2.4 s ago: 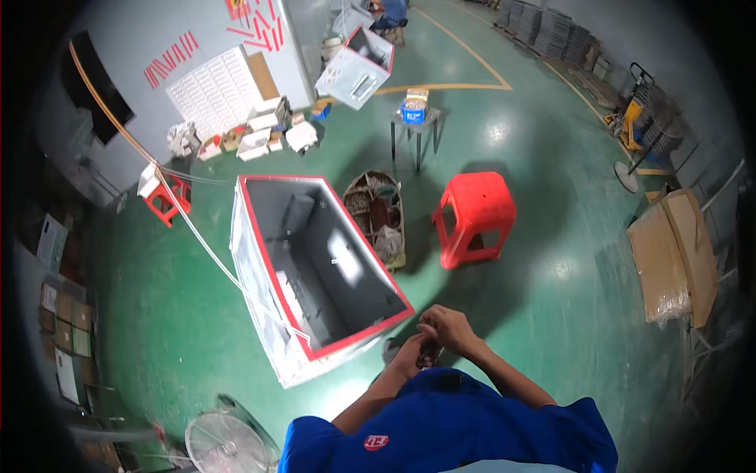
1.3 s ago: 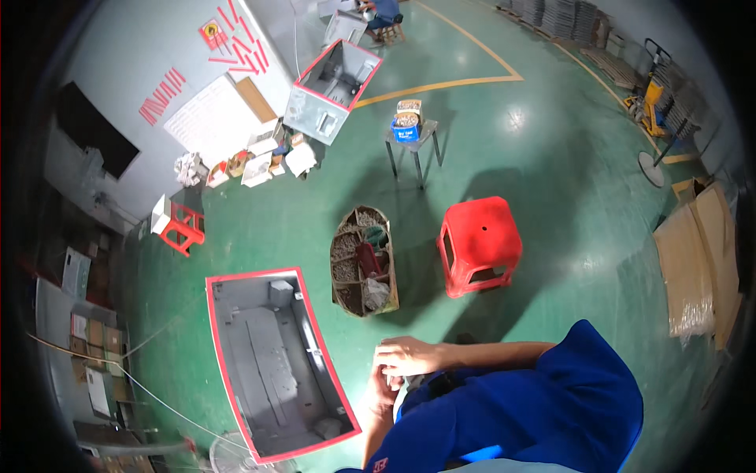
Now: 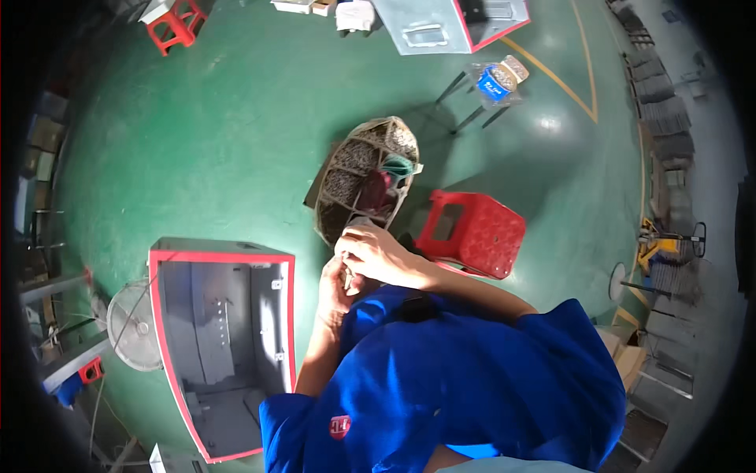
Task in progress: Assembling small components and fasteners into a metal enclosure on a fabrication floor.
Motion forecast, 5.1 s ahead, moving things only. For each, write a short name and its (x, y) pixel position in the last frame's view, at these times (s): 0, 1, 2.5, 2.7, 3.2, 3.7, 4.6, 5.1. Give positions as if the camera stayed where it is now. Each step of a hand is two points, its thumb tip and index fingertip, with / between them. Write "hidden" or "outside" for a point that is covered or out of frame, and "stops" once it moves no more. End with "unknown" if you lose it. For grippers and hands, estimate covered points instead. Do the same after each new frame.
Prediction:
handful of small white plugs: (351, 280) (391, 194) (374, 207) (378, 203) (393, 186) (383, 182) (366, 177) (351, 202)
gray metal enclosure with red rim: (455, 24) (455, 24) (417, 48) (419, 51) (429, 52) (438, 45) (400, 53) (392, 60)
left hand: (339, 250)/(353, 251) (381, 177)/(392, 173) (354, 194)/(370, 199) (360, 193)/(374, 196) (368, 170)/(399, 185) (412, 125)/(433, 152) (357, 155)/(368, 166) (342, 181)/(354, 189)
right hand: (348, 258)/(347, 252) (407, 47)/(403, 45) (442, 21)/(439, 19) (443, 26)/(439, 23) (449, 28)/(441, 20) (428, 128)/(426, 126) (404, 74)/(399, 73) (394, 82)/(392, 82)

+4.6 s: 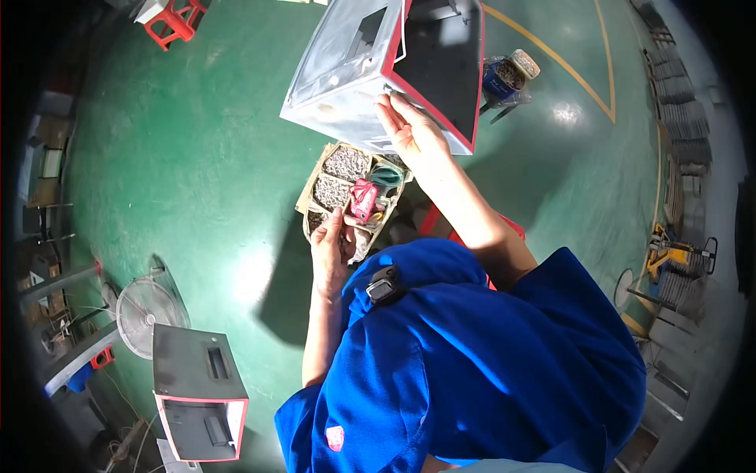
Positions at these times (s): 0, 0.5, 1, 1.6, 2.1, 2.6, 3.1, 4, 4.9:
handful of small white plugs: (346, 240) (331, 259) (323, 271) (317, 278) hidden hidden hidden hidden hidden
gray metal enclosure with red rim: (390, 71) (375, 85) (366, 79) (333, 98) (284, 174) (212, 287) (252, 278) (378, 182) (281, 156)
left hand: (335, 211)/(349, 225) (321, 234)/(335, 243) (311, 245)/(326, 254) (309, 251)/(323, 261) (286, 189)/(283, 167) (313, 212)/(288, 192) (357, 225)/(325, 213) (347, 233)/(330, 230) (301, 281)/(310, 286)
right hand: (399, 97)/(392, 94) (385, 106)/(383, 104) (386, 101)/(389, 102) (379, 117)/(381, 120) (336, 172)/(340, 167) (263, 218)/(255, 215) (271, 203)/(267, 202) (307, 277)/(287, 287) (394, 154)/(392, 154)

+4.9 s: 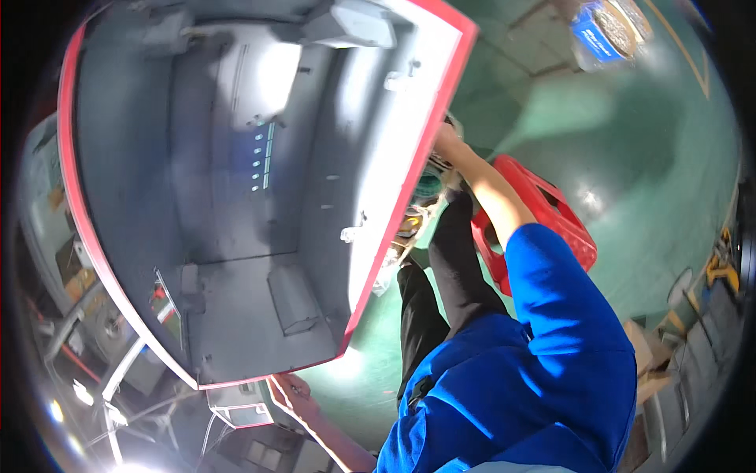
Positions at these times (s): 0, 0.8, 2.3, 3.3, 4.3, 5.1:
handful of small white plugs: hidden hidden (276, 421) (267, 408) (252, 415) (253, 425)
gray metal enclosure with red rim: (260, 189) (194, 354) stops
left hand: (278, 378)/(288, 377) (339, 383)/(345, 375) (271, 420)/(273, 418) (261, 403)/(262, 401) (249, 414)/(244, 409) (252, 423)/(241, 419)
right hand: (423, 135)/(421, 134) (461, 210)/(470, 216) (268, 419)/(270, 418) (253, 362)/(253, 360) stops

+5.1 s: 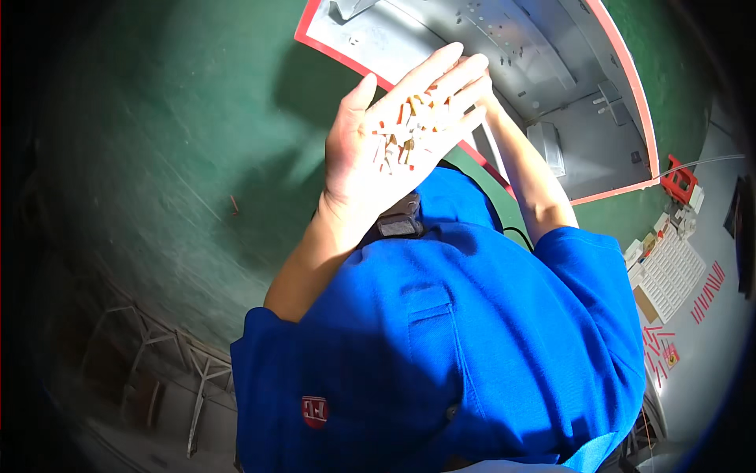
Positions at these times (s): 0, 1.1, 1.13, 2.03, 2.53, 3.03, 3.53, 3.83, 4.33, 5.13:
handful of small white plugs: (408, 128) (276, 251) (276, 255) (333, 214) (358, 195) (347, 208) (346, 222) (338, 244) hidden hidden
left hand: (365, 69)/(456, 53) (238, 213)/(292, 174) (240, 216)/(293, 178) (316, 201)/(328, 173) (338, 191)/(345, 163) (333, 192)/(334, 198) (331, 204)/(338, 202) (321, 224)/(340, 215) (403, 269)/(424, 270) (517, 351)/(514, 354)
right hand: (445, 68)/(447, 69) (287, 277)/(258, 262) (288, 279)/(263, 264) (467, 8)/(467, 3) (457, 1)/(460, 2) outside outside (408, 64)/(410, 56) (397, 312)/(400, 306) (509, 378)/(513, 377)

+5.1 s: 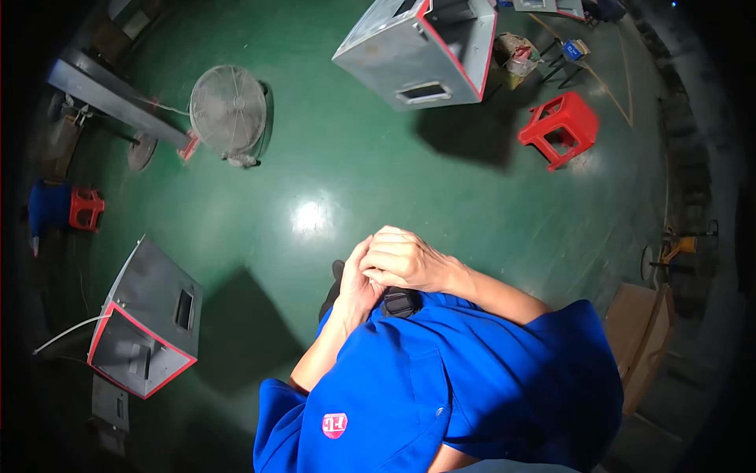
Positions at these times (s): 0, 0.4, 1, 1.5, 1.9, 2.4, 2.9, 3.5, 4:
handful of small white plugs: hidden (431, 222) (467, 134) (509, 104) (550, 105) (536, 67) (514, 68) (515, 78) hidden
left hand: (364, 240)/(379, 240) (433, 195)/(439, 204) (466, 110)/(475, 117) (499, 92)/(511, 98) (544, 93)/(550, 96) (529, 57)/(536, 61) (504, 62)/(511, 64) (501, 71)/(506, 70) (494, 61)/(499, 62)
right hand: (371, 275)/(370, 266) (443, 212)/(441, 200) (471, 108)/(471, 103) (530, 97)/(529, 91) (561, 94)/(561, 91) (550, 51)/(549, 49) (495, 26)/(492, 26) (490, 45)/(488, 48) (517, 68)/(512, 60)

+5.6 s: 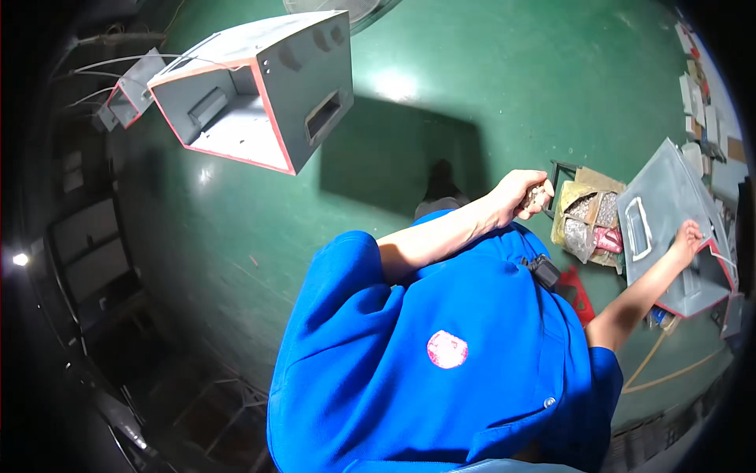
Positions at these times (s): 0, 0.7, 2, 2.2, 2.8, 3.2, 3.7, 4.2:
handful of small white plugs: (535, 196) (534, 206) (612, 318) (608, 318) (627, 313) (659, 318) (706, 301) (710, 295)
gray metal enclosure with red rim: (676, 231) (687, 248) (686, 252) (678, 252) (676, 246) (690, 246) stops
left hand: (543, 173)/(549, 193) (546, 185)/(545, 201) (631, 302)/(615, 320) (628, 297)/(617, 316) (639, 295)/(629, 309) (672, 300)/(665, 310) (711, 288)/(714, 286) (714, 280)/(717, 282)
right hand: (709, 244)/(707, 240) (687, 247)/(685, 236) (620, 326)/(625, 324) (618, 324)/(623, 321) (649, 332)/(649, 329) (666, 326)/(666, 324) (695, 309)/(694, 306) (716, 299)/(717, 296)

